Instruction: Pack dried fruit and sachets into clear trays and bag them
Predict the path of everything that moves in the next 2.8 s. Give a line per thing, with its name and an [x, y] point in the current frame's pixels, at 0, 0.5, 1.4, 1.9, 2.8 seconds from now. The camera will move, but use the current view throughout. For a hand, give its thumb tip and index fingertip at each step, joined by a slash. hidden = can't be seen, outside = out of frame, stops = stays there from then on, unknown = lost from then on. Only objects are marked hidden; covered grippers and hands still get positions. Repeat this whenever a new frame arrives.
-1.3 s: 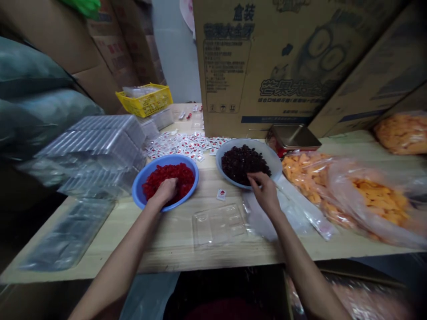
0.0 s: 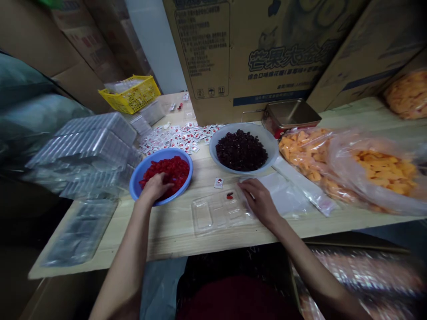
dark dried fruit piece: hidden hidden [234, 193] [231, 207] [231, 207]
left hand: [173, 184]/[171, 179] [167, 187]/[170, 186] [190, 195]/[193, 188] [177, 185]/[174, 183] [208, 201]/[208, 201]
right hand: [244, 189]/[237, 186] [241, 163]/[238, 160] [236, 191]/[238, 194] [243, 215]/[241, 215] [244, 231]/[239, 229]

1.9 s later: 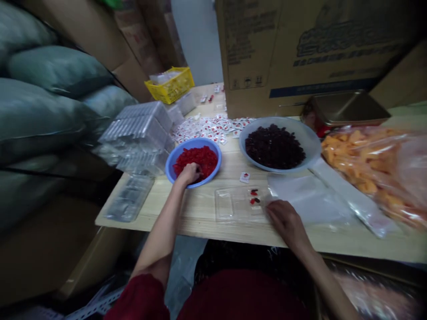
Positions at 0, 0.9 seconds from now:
left hand: [203, 173]/[200, 171] [234, 191]/[234, 191]
right hand: [269, 211]/[265, 211] [268, 227]/[263, 224]

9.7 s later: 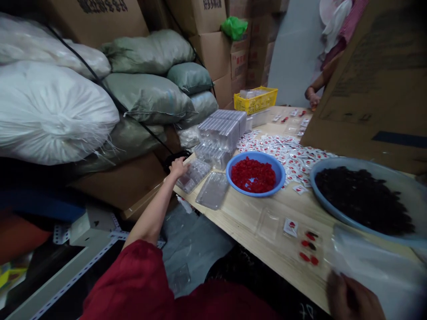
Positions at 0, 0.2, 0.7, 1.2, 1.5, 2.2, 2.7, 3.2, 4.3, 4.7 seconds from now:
white sachet with red logo: hidden hidden hidden hidden hidden [299, 199] [291, 215] [281, 233] stops
left hand: [189, 164]/[185, 159] [204, 158]/[203, 151] [256, 186]/[256, 183] [253, 182]/[254, 183] [291, 193]/[296, 193] [294, 203]/[307, 197] [283, 235]/[292, 232] [281, 243]/[289, 241] unknown
right hand: [333, 279]/[339, 275] [333, 279]/[339, 275] [325, 280]/[324, 264] [325, 245]/[319, 234] [323, 212]/[315, 207] [304, 251]/[302, 233] [296, 259]/[290, 246] [298, 260]/[291, 246] unknown

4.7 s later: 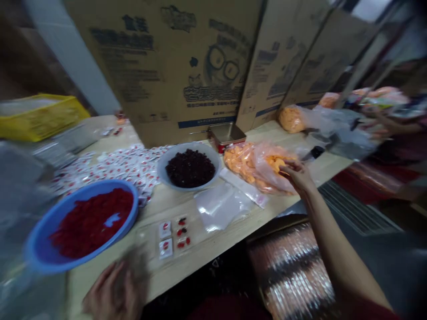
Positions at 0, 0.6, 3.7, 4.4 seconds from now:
orange dried mango slice: [280, 165] [125, 251] [146, 249] [146, 249]
orange dried mango slice: hidden hidden [277, 169] [109, 259]
left hand: [135, 273]/[126, 262] [120, 260]/[122, 250] [139, 271]/[139, 251] [122, 259]/[124, 241]
right hand: [276, 168]/[281, 165] [128, 252]/[130, 246] [281, 175]/[283, 171] [151, 251]/[148, 243]

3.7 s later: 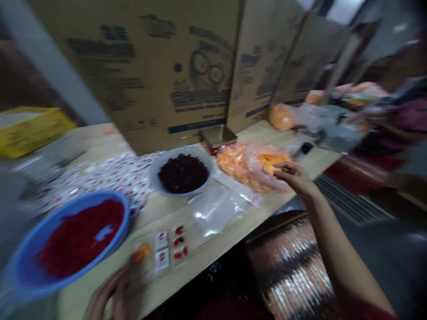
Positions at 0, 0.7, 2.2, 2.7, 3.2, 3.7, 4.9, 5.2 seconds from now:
clear plastic lid: hidden hidden outside outside outside outside outside [150, 264]
orange dried mango slice: [269, 168] [110, 269] [145, 275] stops
left hand: [134, 283]/[133, 262] [116, 273]/[118, 254] outside outside outside outside outside [143, 308]/[146, 305]
right hand: [273, 173]/[275, 169] [147, 261]/[144, 253] [142, 289]/[136, 285] [152, 291]/[145, 289] [148, 301]/[141, 300] [145, 302]/[139, 301] [148, 267]/[150, 238] [192, 244]/[197, 236]

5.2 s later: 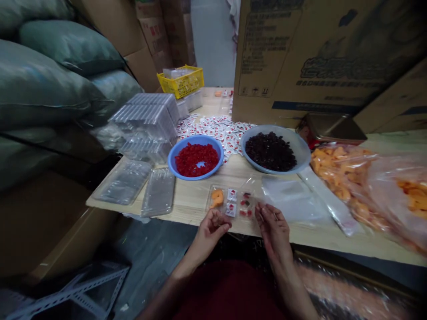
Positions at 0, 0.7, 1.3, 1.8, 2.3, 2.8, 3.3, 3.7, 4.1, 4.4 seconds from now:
clear plastic compartment tray: [232, 203] [232, 203] [236, 211] [231, 208] [233, 203] [235, 202] [237, 203] [237, 202] [234, 203] [236, 206]
clear plastic lid: [235, 199] [233, 199] [236, 210] [231, 207] [234, 202] [236, 201] [239, 202] [239, 201] [235, 202] [237, 205]
left hand: [226, 220]/[223, 220] [217, 184]/[216, 181] [217, 198]/[217, 191] [212, 201]/[214, 189] [212, 194]/[214, 186] [223, 200]/[222, 186] [235, 201]/[238, 191] [248, 198]/[252, 194] [218, 196]/[211, 186] [223, 201]/[213, 188]
right hand: [266, 209]/[268, 207] [250, 213]/[255, 206] [255, 215]/[253, 205] [244, 218]/[240, 204] [239, 214]/[235, 202] [257, 220]/[253, 208] [282, 205]/[280, 207] [285, 203]/[285, 207] [244, 214]/[243, 202] [246, 215]/[244, 204]

